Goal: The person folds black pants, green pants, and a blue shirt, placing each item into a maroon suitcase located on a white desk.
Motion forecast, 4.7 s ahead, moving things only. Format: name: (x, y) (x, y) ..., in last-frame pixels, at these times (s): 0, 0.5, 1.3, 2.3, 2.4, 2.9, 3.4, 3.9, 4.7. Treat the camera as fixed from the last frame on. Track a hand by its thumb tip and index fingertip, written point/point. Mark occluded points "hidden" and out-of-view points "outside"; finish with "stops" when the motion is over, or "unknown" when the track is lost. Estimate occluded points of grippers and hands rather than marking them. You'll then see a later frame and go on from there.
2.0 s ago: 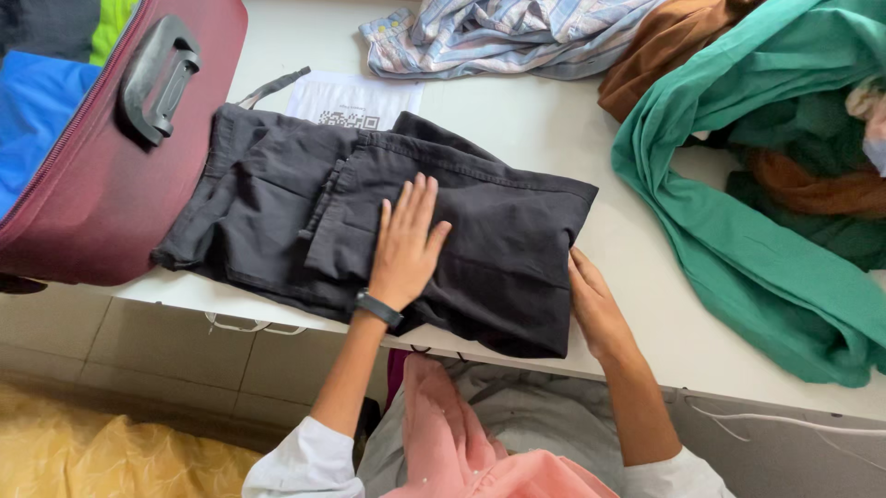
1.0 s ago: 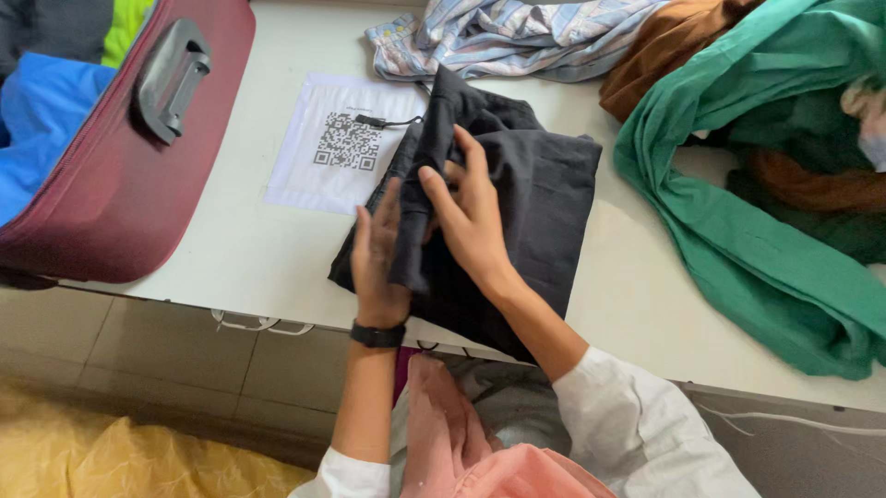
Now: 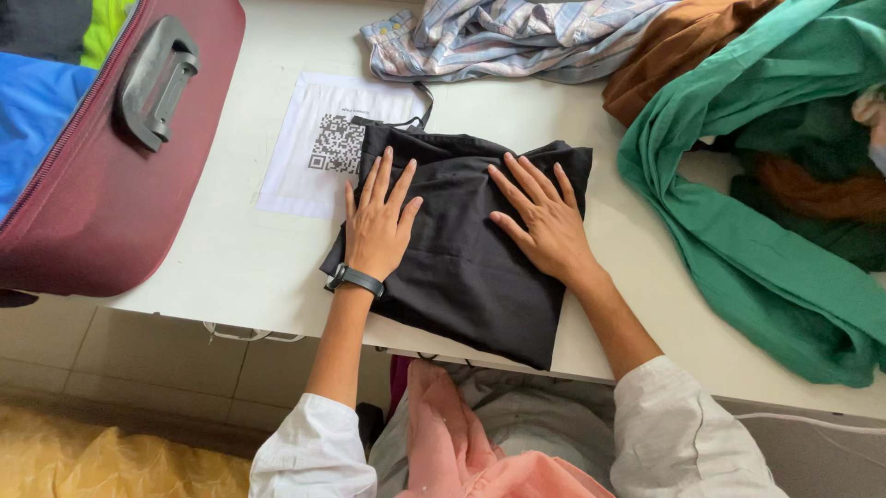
black pants: (461, 242) (460, 241) (452, 256) outside outside outside outside outside hidden
left hand: (420, 199)/(411, 159) (399, 203)/(363, 170) (370, 217)/(336, 201) outside unknown
right hand: (492, 217)/(494, 167) (531, 224)/(587, 185) (514, 277)/(549, 228) (150, 113)/(118, 73) (131, 122)/(103, 88) (55, 143)/(78, 145) (90, 175)/(47, 140) (478, 225)/(468, 190) (616, 211)/(635, 166)

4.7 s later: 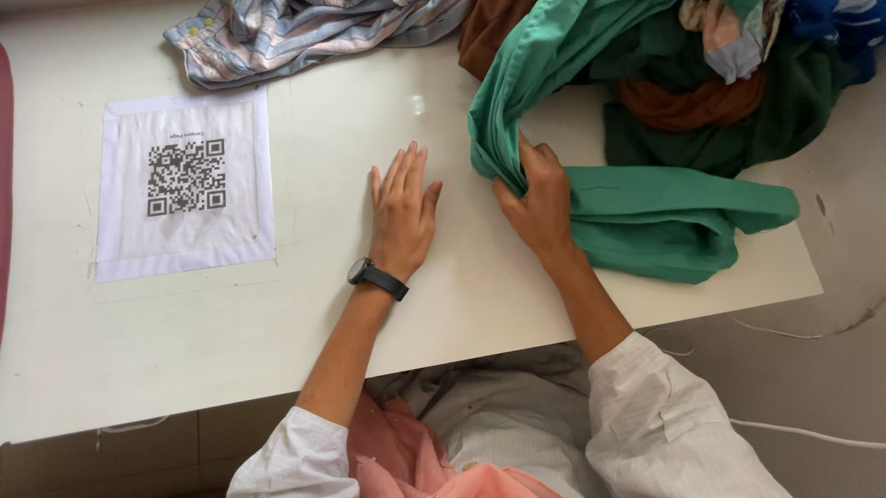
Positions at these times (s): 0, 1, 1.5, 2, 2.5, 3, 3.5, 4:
green pants: (581, 173) (559, 119) (491, 101) (349, 181) (321, 206) (318, 195) (318, 203) (316, 221)
left hand: (439, 183)/(423, 150) (469, 131)/(463, 106) (293, 154)/(294, 127) (126, 272)/(98, 260) (393, 206)/(405, 147) (370, 169)/(340, 137) (364, 156)/(322, 151) (377, 169)/(338, 172)
right hand: (505, 180)/(509, 130) (462, 229)/(464, 214) (518, 191)/(564, 152) (471, 166)/(516, 109) (426, 235)/(412, 197) (596, 72)/(581, 30) (609, 60)/(589, 22) (409, 289)/(395, 227)

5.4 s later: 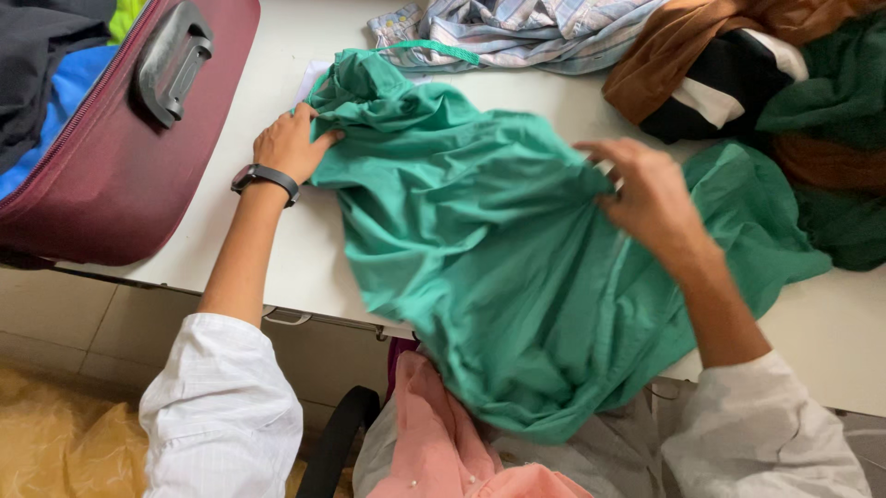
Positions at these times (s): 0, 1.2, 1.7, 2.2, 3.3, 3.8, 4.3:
green pants: (526, 242) (550, 170) (561, 105) (600, 95) (513, 166) (449, 166) (394, 181)
left hand: (339, 135)/(312, 119) (335, 214)/(324, 225) outside (161, 1)/(165, 14) (336, 111)/(277, 99) unknown
right hand: (607, 200)/(579, 148) (654, 210)/(648, 177) (768, 57)/(773, 35) (801, 56)/(801, 5) (668, 207)/(658, 173) (618, 239)/(612, 201) (592, 245)/(595, 210)

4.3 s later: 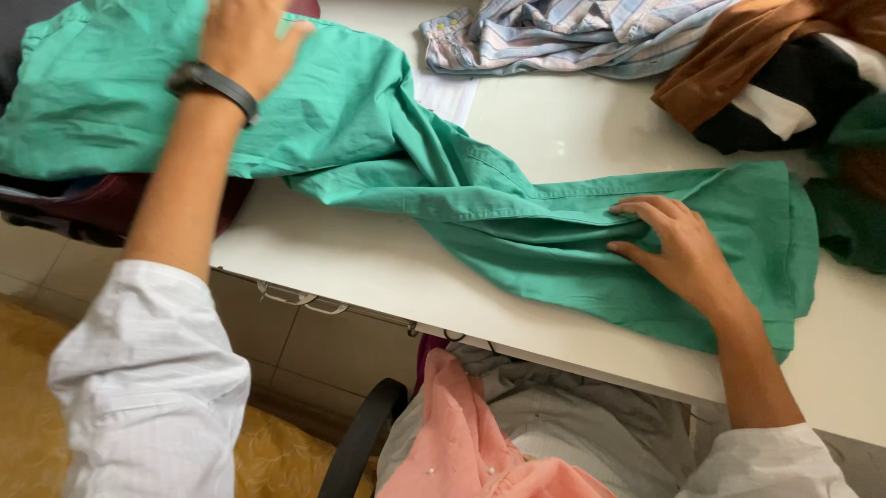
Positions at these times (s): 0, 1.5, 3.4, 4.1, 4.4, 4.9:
green pants: (408, 173) (368, 174) (477, 126) (488, 204) (469, 236) (440, 264)
left hand: (307, 26)/(287, 3) (418, 254)/(422, 242) outside (431, 105)/(426, 104) (432, 170)/(428, 157) (413, 233)/(406, 216)
right hand: (610, 248)/(615, 212) (700, 188)/(692, 161) outside (788, 225)/(785, 201) (715, 262)/(715, 250) (678, 341)/(698, 288)

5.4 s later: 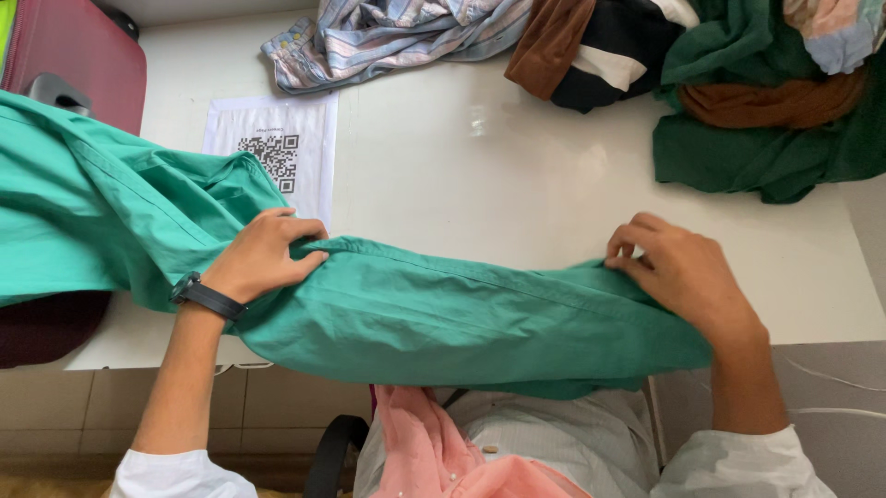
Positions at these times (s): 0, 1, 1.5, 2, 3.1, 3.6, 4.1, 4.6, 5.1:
green pants: (360, 284) (385, 262) (389, 252) (387, 228) (391, 221) (280, 216) (271, 223) (253, 219) (313, 231)
left hand: (323, 255)/(319, 242) (354, 198)/(354, 187) (324, 179)/(332, 168) (292, 124)/(288, 122) (500, 261)/(484, 204) (400, 262)/(398, 235) (406, 263)/(363, 224) (340, 235)/(300, 188) (455, 247)/(429, 205)
right hand: (618, 259)/(623, 250) (655, 304)/(671, 281) (688, 297)/(712, 281) (683, 171)/(725, 178) (718, 220)/(724, 191) (410, 230)/(437, 171) (524, 237)/(536, 196) (494, 262)/(532, 220) (575, 250)/(576, 217)

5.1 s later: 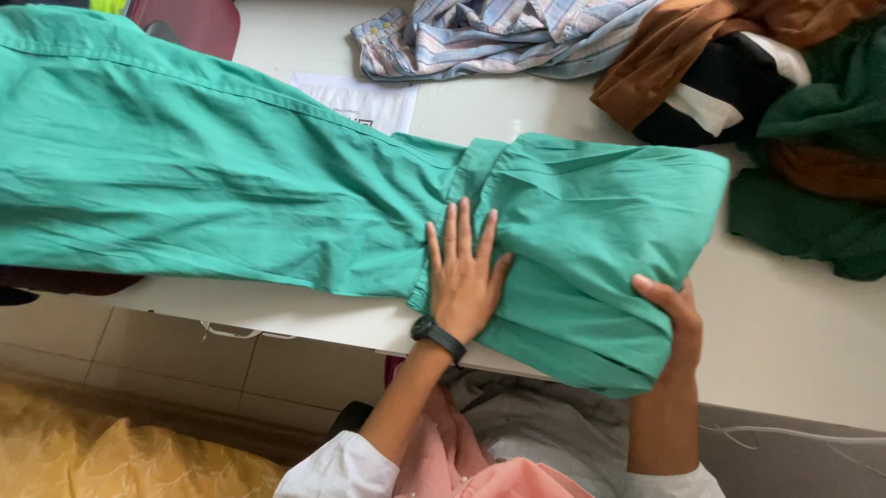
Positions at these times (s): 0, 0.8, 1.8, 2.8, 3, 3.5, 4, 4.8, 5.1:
green pants: (374, 214) (446, 218) (490, 260) (475, 245) (460, 234) (407, 246) (510, 254) (489, 261) (485, 259)
left hand: (508, 253)/(490, 207) (442, 234)/(449, 208) (245, 201)/(219, 202) (531, 250)/(531, 202) (513, 248)/(511, 199) (462, 261)/(444, 211) (579, 302)/(570, 250) (480, 276)/(473, 237) (504, 286)/(458, 231)
right hand: (642, 278)/(641, 245) (508, 229)/(559, 167) (549, 287)/(594, 209) (500, 322)/(510, 258) (565, 318)/(574, 261) (591, 295)/(635, 258) (629, 337)/(665, 243) (503, 279)/(519, 212) (511, 264)/(522, 209)

